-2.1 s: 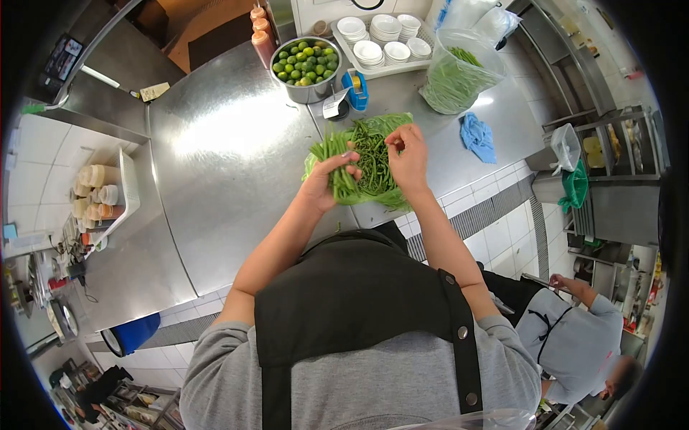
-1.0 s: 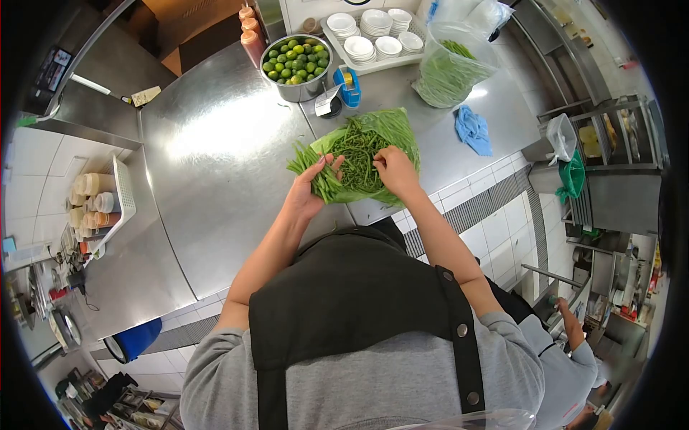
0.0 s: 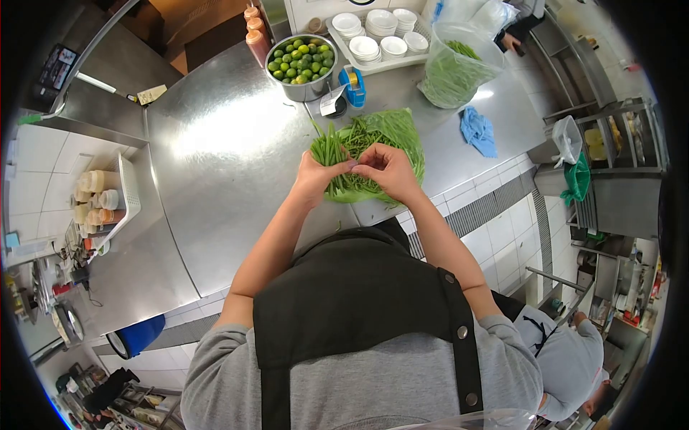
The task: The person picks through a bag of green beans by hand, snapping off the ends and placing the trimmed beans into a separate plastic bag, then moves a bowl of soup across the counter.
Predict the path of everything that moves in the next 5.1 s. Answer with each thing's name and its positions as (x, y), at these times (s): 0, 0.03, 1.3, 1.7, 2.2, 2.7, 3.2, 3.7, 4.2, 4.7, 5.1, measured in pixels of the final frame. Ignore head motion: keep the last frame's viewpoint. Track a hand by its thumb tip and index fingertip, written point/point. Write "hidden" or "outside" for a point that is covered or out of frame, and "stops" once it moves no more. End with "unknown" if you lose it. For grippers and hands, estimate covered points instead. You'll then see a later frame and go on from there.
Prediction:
large bunch of green beans: (328, 152) (328, 152) (308, 145) (310, 145) (296, 157) (346, 207) (336, 151) (334, 147) (318, 146) (325, 174) (385, 207)
left hand: (353, 165)/(346, 154) (353, 164)/(346, 153) (336, 154)/(326, 142) (336, 147)/(325, 141) (313, 150)/(306, 141) (362, 227)/(364, 207) (361, 167)/(354, 157) (360, 163)/(350, 153) (341, 142)/(331, 140) (343, 177)/(340, 159) (396, 232)/(393, 209)
right hand: (355, 169)/(361, 165) (355, 168)/(360, 164) (364, 165)/(366, 172) (365, 151)/(364, 155) (398, 149)/(404, 157) (394, 155)/(400, 153) (368, 153)/(369, 146) (378, 149)/(387, 155) (358, 167)/(358, 167) (371, 163)/(366, 147) (381, 218)/(367, 212)

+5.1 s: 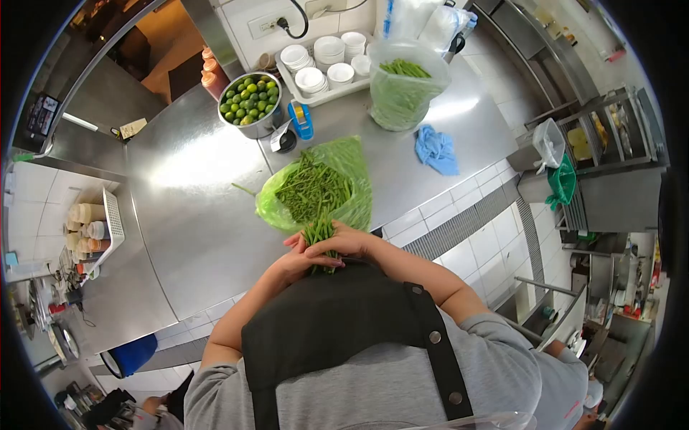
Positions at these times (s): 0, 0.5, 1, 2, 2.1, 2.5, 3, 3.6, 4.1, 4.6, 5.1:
large bunch of green beans: (320, 241) (464, 65) (398, 71) (413, 73) stops
single green bean: (243, 189) (243, 189) (243, 189) (243, 189) (243, 189) (242, 189) (240, 189) (339, 130) hidden hidden hidden
left hand: (334, 263)/(335, 240) (398, 114)/(398, 116) (394, 81)/(385, 57) (394, 63)/(396, 42) (390, 62)/(389, 42) (353, 55)/(346, 51) (247, 189)/(240, 200) (343, 146)/(335, 141) (273, 218)/(266, 215) (294, 255)/(289, 251) (313, 216)/(306, 208)
right hand: (311, 253)/(301, 246) (447, 53)/(449, 55) (396, 76)/(395, 70) (422, 56)/(416, 54) (421, 54)/(414, 53) (411, 46)/(405, 46) (412, 133)/(408, 129) (343, 128)/(339, 122) (375, 105)/(370, 93) (351, 184)/(343, 185) (333, 181)/(330, 177)

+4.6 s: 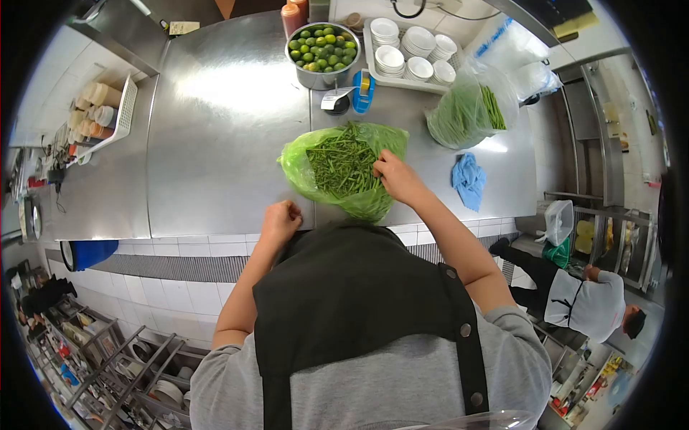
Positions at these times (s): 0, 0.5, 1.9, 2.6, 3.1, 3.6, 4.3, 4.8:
small bunch of green beans: hidden (357, 173) (346, 167) (328, 165) (324, 172) (330, 139) (352, 147) (350, 145)
left hand: (298, 218)/(296, 213) (341, 191)/(337, 180) (355, 162)/(360, 161) (327, 152)/(329, 144) (325, 157)/(331, 153) (339, 143)/(341, 141) (357, 159)/(360, 139) (352, 155)/(351, 142)
right hand: (386, 176)/(378, 173) (378, 168)/(377, 162) (432, 169)/(424, 187) (346, 183)/(347, 183) (328, 212)/(331, 210) (359, 172)/(364, 167) (374, 147)/(385, 130) (366, 150)/(370, 142)

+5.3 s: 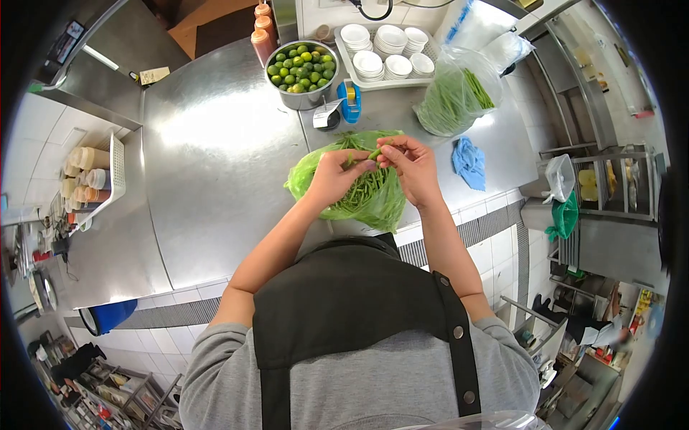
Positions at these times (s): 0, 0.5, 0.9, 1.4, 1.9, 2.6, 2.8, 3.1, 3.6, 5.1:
small bunch of green beans: (360, 160) (354, 171) (344, 177) (322, 151) (321, 150) (323, 155) (323, 152) (321, 166) (319, 172) (338, 174)
left hand: (371, 164)/(371, 156) (361, 175)/(363, 177) (356, 180)/(357, 184) (335, 146)/(336, 149) (335, 146)/(334, 149) (326, 145)/(328, 149) (340, 150)/(342, 149) (315, 149)/(325, 146) (334, 163)/(337, 162) (360, 184)/(356, 186)
right hand: (383, 150)/(382, 141) (381, 156)/(378, 155) (367, 148)/(371, 146) (362, 181)/(357, 178) (352, 170)/(355, 167) (359, 180)/(356, 179) (360, 167)/(364, 169) (364, 182)/(376, 183) (370, 164)/(375, 163) (357, 164)/(355, 164)

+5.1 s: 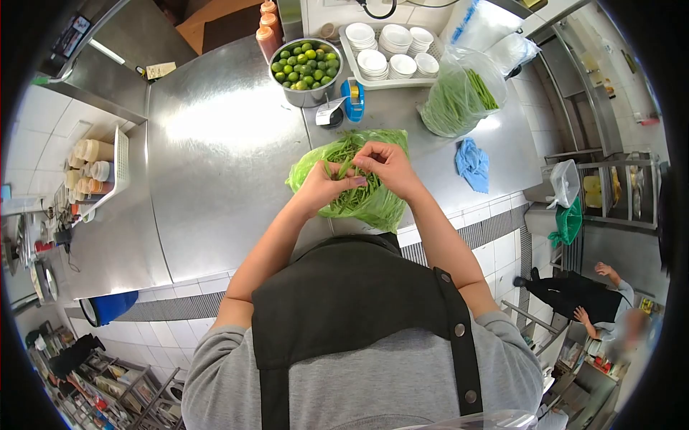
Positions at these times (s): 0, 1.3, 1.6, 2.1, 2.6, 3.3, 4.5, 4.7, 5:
small bunch of green beans: (338, 171) (341, 168) (333, 170) (308, 156) (320, 172) (331, 168) (306, 155) (295, 153) (307, 171)
left hand: (360, 181)/(356, 183) (362, 177)/(361, 174) (352, 169)/(347, 166) (332, 148)/(330, 145) (324, 158)/(329, 158) (353, 168)/(358, 165) (326, 146)/(326, 149) (306, 140)/(308, 144) (305, 147)/(308, 161)
right hand: (357, 162)/(355, 162) (370, 159)/(370, 162) (382, 158)/(381, 157) (336, 183)/(343, 180) (376, 173)/(381, 172) (373, 156)/(374, 158) (353, 160)/(355, 160) (359, 185)/(362, 185) (366, 187)/(366, 184)

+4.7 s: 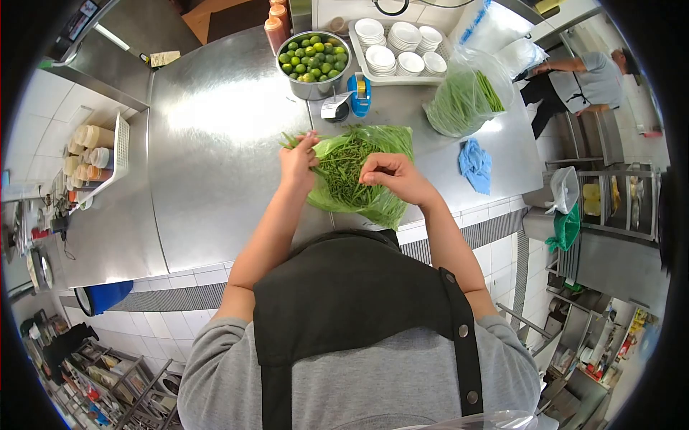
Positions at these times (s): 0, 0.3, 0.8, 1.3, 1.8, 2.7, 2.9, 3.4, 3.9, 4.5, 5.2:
small bunch of green beans: (299, 145) (311, 163) (321, 155) (335, 159) (339, 161) (318, 159) (313, 158) (339, 160) (320, 150) (305, 145) (330, 178)
left hand: (311, 133)/(313, 136) (310, 139)/(312, 153) (343, 152)/(347, 148) (357, 164)/(356, 164) (366, 171)/(358, 167) (345, 162)/(341, 162) (331, 160)/(328, 158) (363, 168)/(360, 165) (348, 145)/(346, 145) (324, 131)/(324, 132) (334, 151)/(336, 160)
right hand: (365, 179)/(367, 180) (370, 183)/(370, 179) (368, 163)/(370, 148) (360, 163)/(364, 158) (367, 147)/(369, 153) (372, 183)/(366, 182) (371, 166)/(368, 164) (373, 151)/(371, 151) (365, 165)/(369, 170) (346, 172)/(346, 174) (369, 196)/(361, 189)

